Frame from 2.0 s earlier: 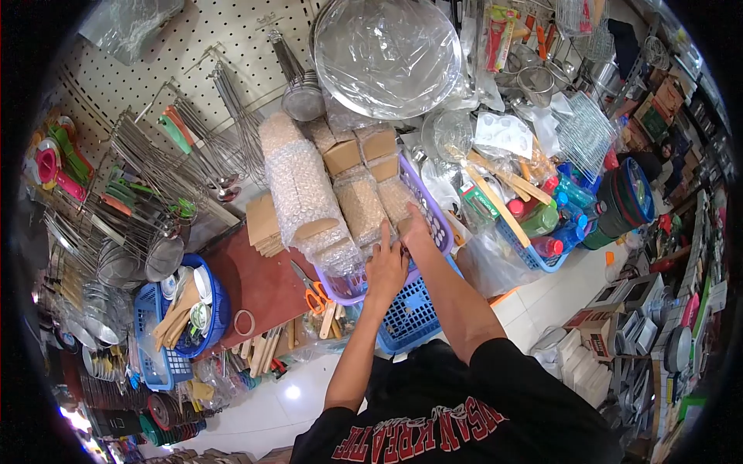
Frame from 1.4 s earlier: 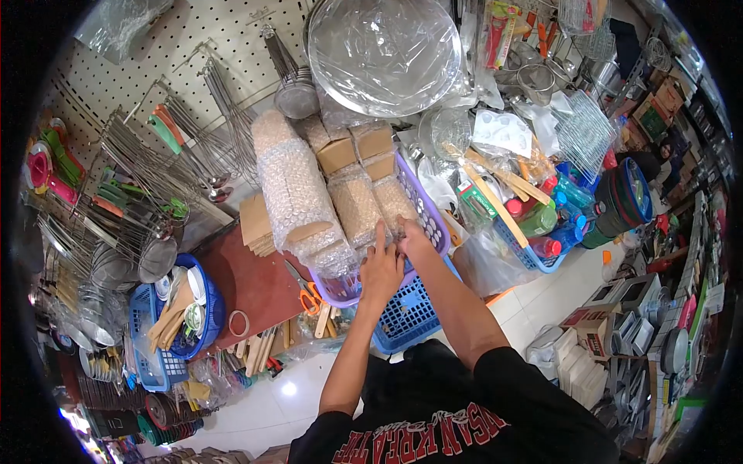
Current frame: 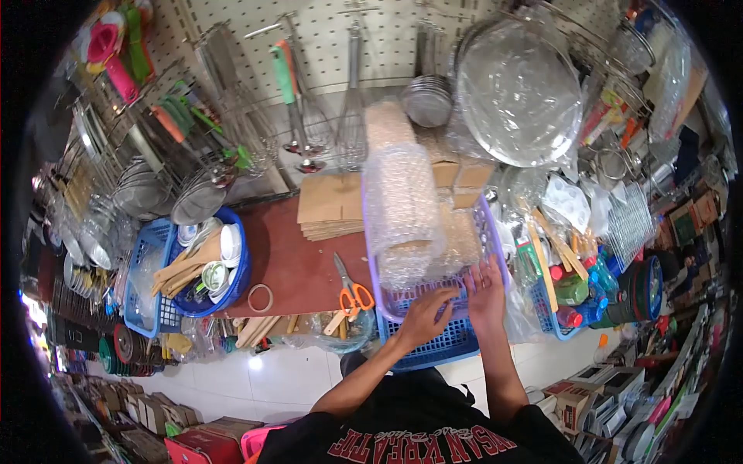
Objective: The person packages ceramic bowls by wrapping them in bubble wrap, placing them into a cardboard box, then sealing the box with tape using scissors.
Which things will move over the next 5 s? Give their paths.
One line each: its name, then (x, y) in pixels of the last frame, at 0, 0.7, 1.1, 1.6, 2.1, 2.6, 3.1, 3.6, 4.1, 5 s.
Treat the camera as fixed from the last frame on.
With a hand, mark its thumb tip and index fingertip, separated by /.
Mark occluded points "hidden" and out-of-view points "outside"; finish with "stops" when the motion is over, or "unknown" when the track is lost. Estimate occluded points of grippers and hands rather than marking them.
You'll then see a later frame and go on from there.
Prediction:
small brown cardboard box: (330, 198) (330, 198) (322, 201) (301, 249) (295, 287) (289, 282) (287, 285) stops
left hand: (448, 306)/(452, 293) (296, 230)/(290, 222) (297, 218)/(300, 217) (281, 275)/(284, 275) (275, 307)/(271, 290) (273, 303)/(258, 277) (272, 307)/(265, 280) (267, 296)/(258, 271) (271, 295)/(268, 282) (265, 315)/(264, 309)
right hand: (490, 268)/(485, 263) (322, 243)/(327, 229) (323, 235)/(328, 216) (320, 263)/(337, 241) (297, 308)/(318, 275) (294, 301)/(307, 271) (301, 310)/(317, 274) (313, 296)/(315, 278) (305, 292)/(315, 275) (304, 295)/(307, 278)

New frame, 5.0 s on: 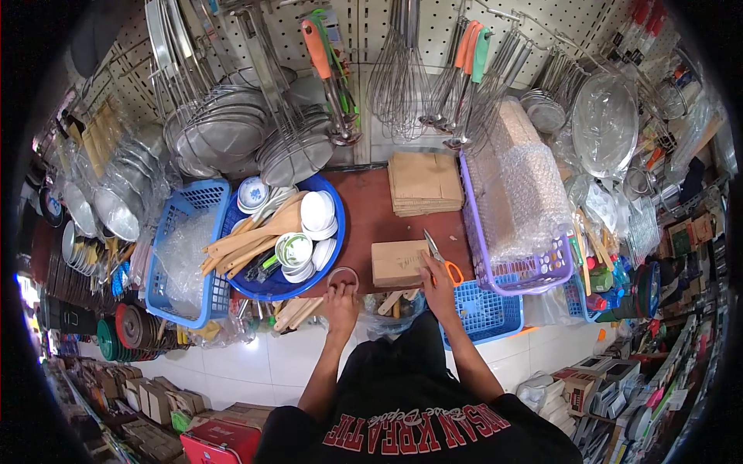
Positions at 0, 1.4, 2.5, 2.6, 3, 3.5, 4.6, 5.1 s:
roll of clear tape: (342, 281) (406, 302) (405, 295) (402, 296) (400, 296) (410, 296) (408, 306) (408, 306)
left hand: (353, 294)/(351, 287) (424, 333)/(414, 325) (421, 326)/(412, 320) (420, 326)/(412, 320) (421, 324)/(415, 317) (423, 326)/(413, 318) (419, 314)/(415, 289) (418, 313)/(417, 291)
right hand: (422, 271)/(424, 254) (423, 324)/(421, 313) (420, 318)/(414, 309) (419, 318)/(414, 309) (420, 317)/(415, 309) (426, 318)/(428, 300) (430, 309)/(431, 306) (427, 313)/(424, 309)

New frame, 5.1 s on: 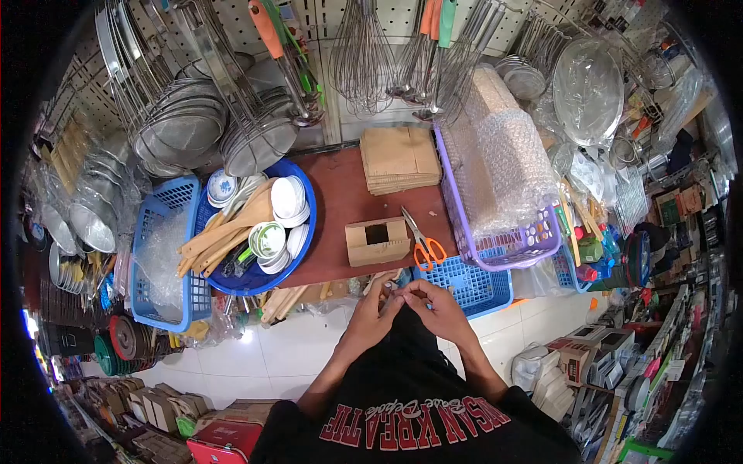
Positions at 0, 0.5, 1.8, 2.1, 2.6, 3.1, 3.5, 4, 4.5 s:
roll of clear tape: (387, 290) (381, 296) (359, 285) (360, 294) (363, 300) (367, 299) (344, 288) (316, 257) (317, 258)
orange-handled scissors: (424, 242) (424, 242) (432, 308) (424, 309) (419, 311) (420, 313) (435, 292) (433, 255) (424, 239)
left hand: (397, 297)/(395, 274) (393, 298)/(392, 284) (341, 275)/(351, 278) (347, 282)/(356, 287) (368, 295)/(373, 296) (375, 298)/(379, 299) (357, 293)/(338, 270) (354, 282)/(335, 249) (366, 292)/(338, 261)
right hand: (406, 297)/(404, 292) (401, 297)/(398, 295) (436, 336)/(441, 296) (437, 327)/(433, 299) (430, 325)/(426, 299) (434, 326)/(426, 301) (437, 309)/(441, 287) (433, 270)/(438, 256) (426, 251)/(429, 238)

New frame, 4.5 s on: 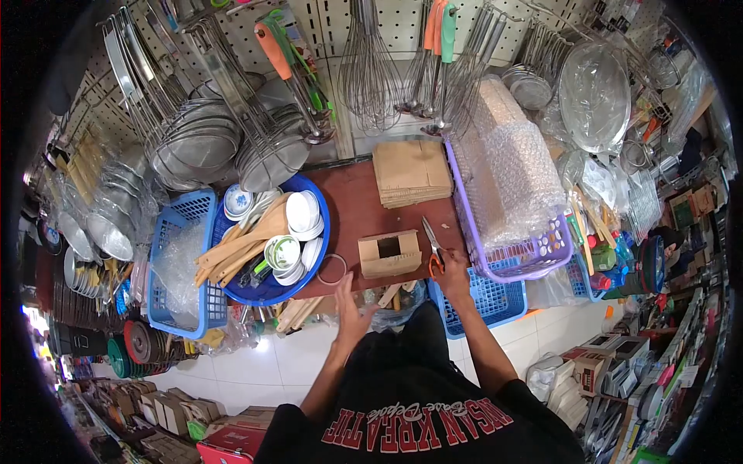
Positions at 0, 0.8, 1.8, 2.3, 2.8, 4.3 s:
left hand: (378, 304)/(351, 274) (427, 331)/(392, 275) (372, 264)/(363, 251) (369, 266)/(362, 250) (371, 267)/(362, 252) (372, 268)/(369, 260)
right hand: (438, 264)/(441, 250) (425, 316)/(421, 307) (380, 253)/(383, 248) (378, 249)/(381, 245) (371, 248)/(376, 243) (371, 251)/(375, 245)

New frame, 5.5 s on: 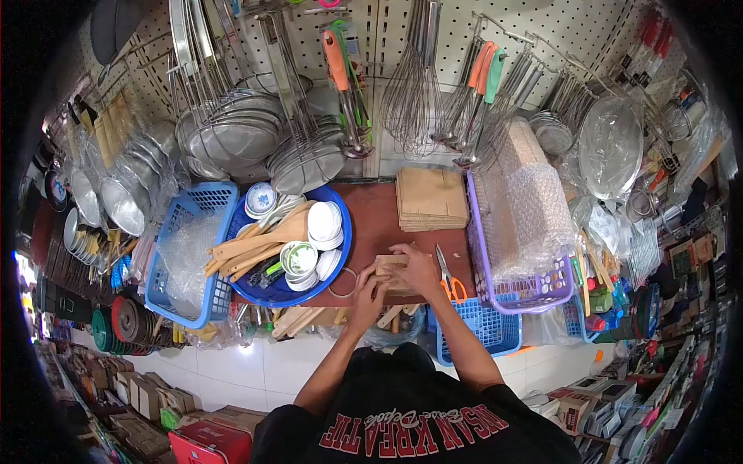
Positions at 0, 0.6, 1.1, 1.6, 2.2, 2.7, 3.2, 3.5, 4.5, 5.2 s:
small brown cardboard box: (396, 275) (396, 275) (394, 274) (398, 274) (403, 293) (403, 272) stops
left hand: (386, 284)/(385, 280) (386, 285)/(386, 280) (389, 288)/(385, 273) (389, 294)/(390, 275) (374, 271)/(388, 274) (371, 295)/(392, 302) (400, 276)/(402, 264) (397, 278)/(393, 257) (406, 299)/(385, 252) (394, 296)/(380, 253)
right hand: (388, 264)/(393, 249) (389, 261)/(396, 245) (399, 252)/(397, 246) (403, 251)/(399, 243) (433, 291)/(421, 265) (417, 294)/(423, 261) (419, 291)/(420, 261) (425, 292)/(423, 262) (418, 296)/(423, 254) (418, 294)/(424, 256)

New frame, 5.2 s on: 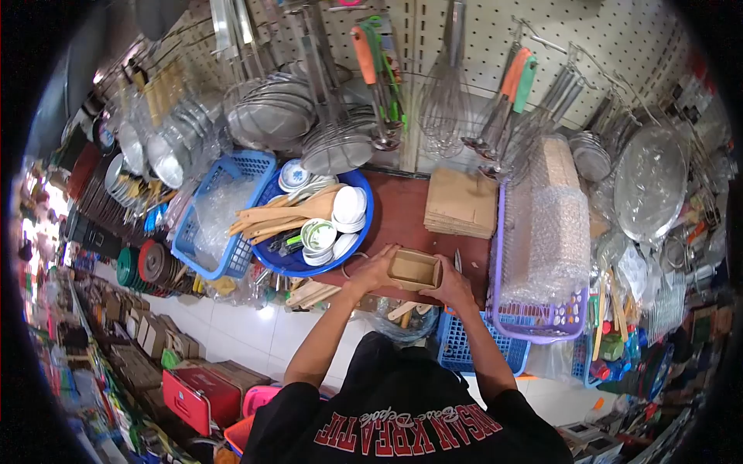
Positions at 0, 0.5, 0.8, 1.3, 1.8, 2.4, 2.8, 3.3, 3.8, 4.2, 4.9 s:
stack of small white floral bowls: (349, 205) (349, 205) (349, 205) (350, 202) (348, 201) (347, 200) (347, 202) (362, 233) (416, 310) (424, 314) (420, 304)
left hand: (400, 290)/(397, 246) (403, 290)/(391, 244) (386, 291)/(382, 262) (353, 219)/(341, 187) (351, 217)/(340, 182) (350, 217)/(338, 181) (349, 219)/(339, 179) (363, 254)/(345, 210) (397, 302)/(414, 291) (408, 310)/(417, 293) (382, 283)/(407, 277)
right hand: (423, 294)/(438, 258) (422, 297)/(439, 256) (421, 300)/(432, 255) (357, 223)/(358, 206) (351, 229)/(348, 209) (346, 230)/(349, 206) (344, 218)/(360, 197) (364, 238)/(374, 225) (420, 311)/(427, 299) (431, 315)/(440, 303) (449, 318)/(453, 306)

